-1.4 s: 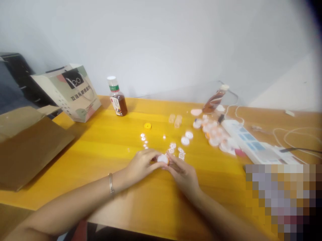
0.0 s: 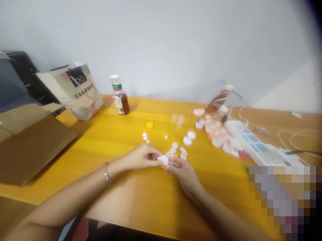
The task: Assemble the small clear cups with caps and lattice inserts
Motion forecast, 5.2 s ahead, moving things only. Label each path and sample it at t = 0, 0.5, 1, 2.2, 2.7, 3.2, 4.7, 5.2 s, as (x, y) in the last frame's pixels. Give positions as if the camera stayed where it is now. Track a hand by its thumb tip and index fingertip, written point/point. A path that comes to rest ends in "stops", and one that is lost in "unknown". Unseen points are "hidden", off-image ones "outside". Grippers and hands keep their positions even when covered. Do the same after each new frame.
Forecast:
orange round base: hidden hidden (163, 163) (168, 160) (163, 168) stops
left hand: (164, 164)/(164, 162) (164, 165)/(163, 164) (162, 157)/(160, 155) (162, 164)/(168, 160) (157, 166)/(160, 166) (155, 168)/(159, 168) (163, 165)/(160, 165) (163, 165)/(160, 164)
right hand: (165, 166)/(164, 158) (165, 165)/(163, 159) (165, 165)/(164, 157) (167, 163)/(165, 157) (162, 170)/(158, 163) (163, 171)/(158, 165) (163, 169)/(158, 161) (163, 171)/(158, 159)

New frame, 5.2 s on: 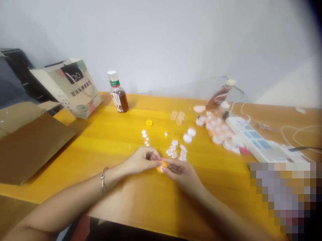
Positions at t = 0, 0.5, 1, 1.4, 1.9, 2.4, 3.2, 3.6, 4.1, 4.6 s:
white round cap: hidden hidden hidden (150, 165) (150, 165) (150, 162) (159, 154) (162, 158) (162, 160) (162, 163)
orange round base: (162, 167) (162, 168) (161, 168) (161, 167) (163, 164) (168, 155) (168, 156) (167, 159) hidden hidden
left hand: (162, 163)/(160, 162) (163, 163)/(160, 163) (163, 163)/(161, 163) (162, 162)/(160, 161) (162, 159)/(162, 159) (151, 169)/(156, 159) (157, 159)/(163, 150) (163, 163)/(167, 155) (163, 164)/(165, 158) (163, 168)/(167, 160)
right hand: (162, 168)/(157, 157) (163, 170)/(158, 159) (164, 171)/(162, 171) (164, 169)/(162, 164) (166, 167)/(165, 156) (171, 158)/(170, 150) (169, 162)/(169, 151) (167, 164)/(166, 153) (166, 165)/(165, 155) (165, 166)/(164, 158)

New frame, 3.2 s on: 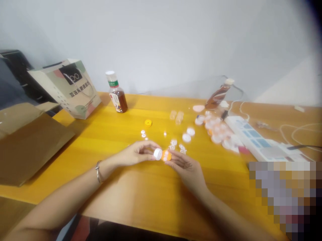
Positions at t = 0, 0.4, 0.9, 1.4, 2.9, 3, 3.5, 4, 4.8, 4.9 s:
white round cap: (158, 154) (161, 157) (161, 160) (161, 162) (156, 166) stops
white lattice insert: hidden hidden (181, 147) (181, 147) (181, 147) (177, 149) (165, 147) (166, 140) (160, 146) (160, 146)
left hand: (156, 158)/(161, 150) (162, 163)/(165, 155) (161, 164)/(164, 157) (161, 168)/(166, 160) (161, 171)/(161, 156) (159, 162)/(159, 153) (163, 152)/(165, 151) (156, 148)/(157, 148) (159, 146)/(160, 143) (159, 145)/(160, 143)
right hand: (168, 162)/(168, 151) (166, 163)/(165, 153) (165, 165)/(164, 155) (164, 166)/(163, 157) (179, 149)/(180, 147) (177, 149)/(177, 148) (166, 147)/(166, 147) (168, 139)/(167, 141) (162, 149)/(160, 147) (162, 149)/(160, 147)

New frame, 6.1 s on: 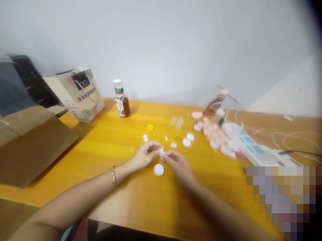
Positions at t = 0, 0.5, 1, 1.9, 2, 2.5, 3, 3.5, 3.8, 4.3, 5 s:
white lattice insert: (162, 152) (177, 143) (168, 147) (164, 148) (164, 148) (165, 149) (164, 150) (162, 151) (160, 159) (160, 166) (160, 167)
white lattice insert: (161, 148) (161, 148) (162, 149) (163, 150) (163, 150) (164, 151) (163, 152) (162, 153) (159, 161) (161, 158) (163, 154)
left hand: (162, 150)/(163, 148) (157, 148)/(164, 140) (158, 153)/(158, 154) (161, 148)/(161, 151) (160, 148)/(161, 151) (161, 150)/(163, 144) (162, 152)/(166, 147) (163, 150)/(163, 150) (161, 158)/(162, 157) (161, 168)/(162, 168) (160, 167)/(161, 169)
right hand: (163, 155)/(162, 155) (175, 147)/(176, 142) (169, 150)/(169, 149) (166, 153)/(164, 151) (166, 153)/(164, 151) (165, 153)/(164, 152) (165, 154)/(163, 154) (163, 155)/(163, 157) (160, 174)/(163, 164) (159, 174)/(162, 170) (160, 173)/(160, 169)

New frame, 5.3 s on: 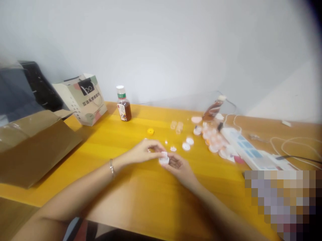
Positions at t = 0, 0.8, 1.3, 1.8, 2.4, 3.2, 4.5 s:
white round cap: (164, 161) (169, 154) (167, 158) (168, 159) (167, 162) (167, 160) (162, 166)
white lattice insert: (164, 155) (169, 148) (167, 153) (167, 154) (167, 156) (166, 155) (162, 161)
white lattice insert: (164, 155) (169, 150) hidden hidden hidden hidden hidden
small clear cup: (173, 125) (170, 124) (166, 144) (167, 150) (167, 153) (166, 153) (161, 158)
left hand: (164, 152)/(165, 150) (169, 124)/(169, 119) (165, 146)/(166, 138) (168, 154)/(170, 147) (166, 154)/(172, 148) (166, 153)/(164, 149) (161, 156)/(164, 155)
right hand: (163, 164)/(163, 156) (169, 157)/(167, 153) (166, 161)/(164, 157) (166, 161)/(164, 157) (170, 161)/(168, 167) (168, 161)/(166, 164) (162, 166)/(161, 168)

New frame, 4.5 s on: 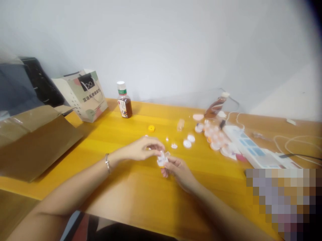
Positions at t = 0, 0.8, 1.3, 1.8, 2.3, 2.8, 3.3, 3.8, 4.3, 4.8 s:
left hand: (161, 153)/(165, 151) (161, 155)/(165, 152) (160, 154)/(166, 148) (164, 155)/(160, 155) (163, 154)/(167, 146) (164, 155)/(161, 151) (163, 153)/(164, 148) (163, 153)/(159, 148) stops

